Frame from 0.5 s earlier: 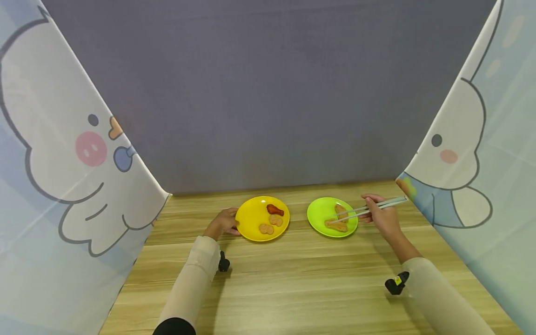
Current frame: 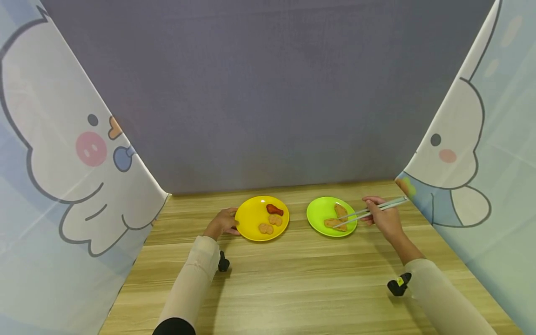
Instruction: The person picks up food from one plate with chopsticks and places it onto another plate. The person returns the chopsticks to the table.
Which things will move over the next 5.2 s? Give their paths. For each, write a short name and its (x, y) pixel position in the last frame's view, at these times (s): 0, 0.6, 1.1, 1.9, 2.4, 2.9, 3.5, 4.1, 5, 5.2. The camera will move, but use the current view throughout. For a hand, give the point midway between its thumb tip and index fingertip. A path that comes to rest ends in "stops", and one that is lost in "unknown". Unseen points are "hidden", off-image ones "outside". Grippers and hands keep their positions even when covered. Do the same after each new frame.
pale blue chopsticks: (370, 211) (369, 212) (368, 212) (365, 209) (358, 207) (344, 203) (324, 204) (321, 201) (330, 201) (334, 200)
golden toy fried chicken piece: (336, 225) (336, 225) (335, 224) (330, 219) (322, 216) (310, 212) (288, 210) (283, 225) stops
right hand: (369, 202) (368, 203) (368, 203) (365, 198) (358, 197) (345, 193) (326, 193) (319, 192) (331, 191) (334, 191)

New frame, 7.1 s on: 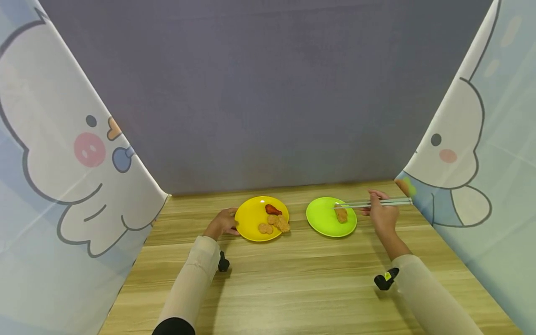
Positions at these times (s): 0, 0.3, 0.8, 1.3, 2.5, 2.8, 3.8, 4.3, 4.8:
pale blue chopsticks: (374, 204) (376, 205) (372, 208) (367, 210) (367, 209) (368, 209) (367, 208) (359, 204) (346, 200)
golden toy fried chicken piece: (341, 213) (341, 213) (340, 213) (340, 214) (334, 216) (335, 216) (334, 212) (325, 208) (313, 205)
right hand: (375, 193) (379, 195) (375, 197) (369, 199) (368, 199) (372, 199) (372, 197) (362, 194) (347, 192)

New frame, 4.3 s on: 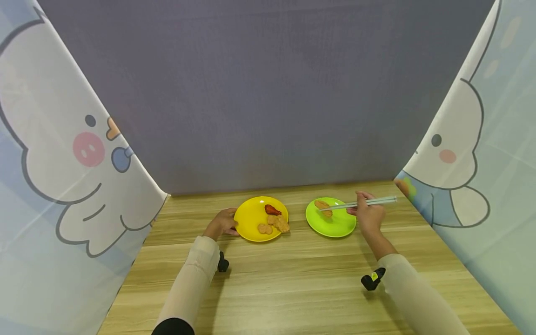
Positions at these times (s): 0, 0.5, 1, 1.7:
pale blue chopsticks: (358, 204) (345, 201) (332, 200) (315, 199)
golden toy fried chicken piece: (324, 208) (312, 205) (301, 206) (285, 207)
right hand: (362, 194) (347, 192) (335, 191) (316, 189)

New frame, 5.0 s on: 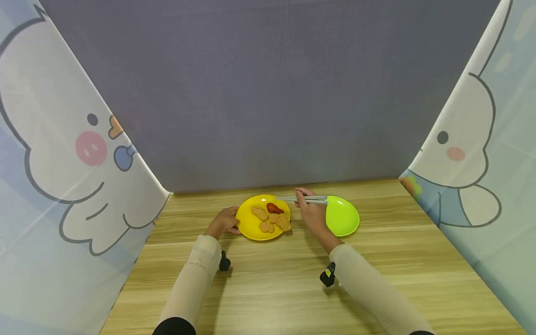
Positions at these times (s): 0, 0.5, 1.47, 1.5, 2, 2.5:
pale blue chopsticks: (301, 199) (310, 208) (306, 235) (306, 236) (306, 246) (305, 251)
right hand: (295, 193) (301, 208) (298, 241) (298, 242) (302, 251) (303, 255)

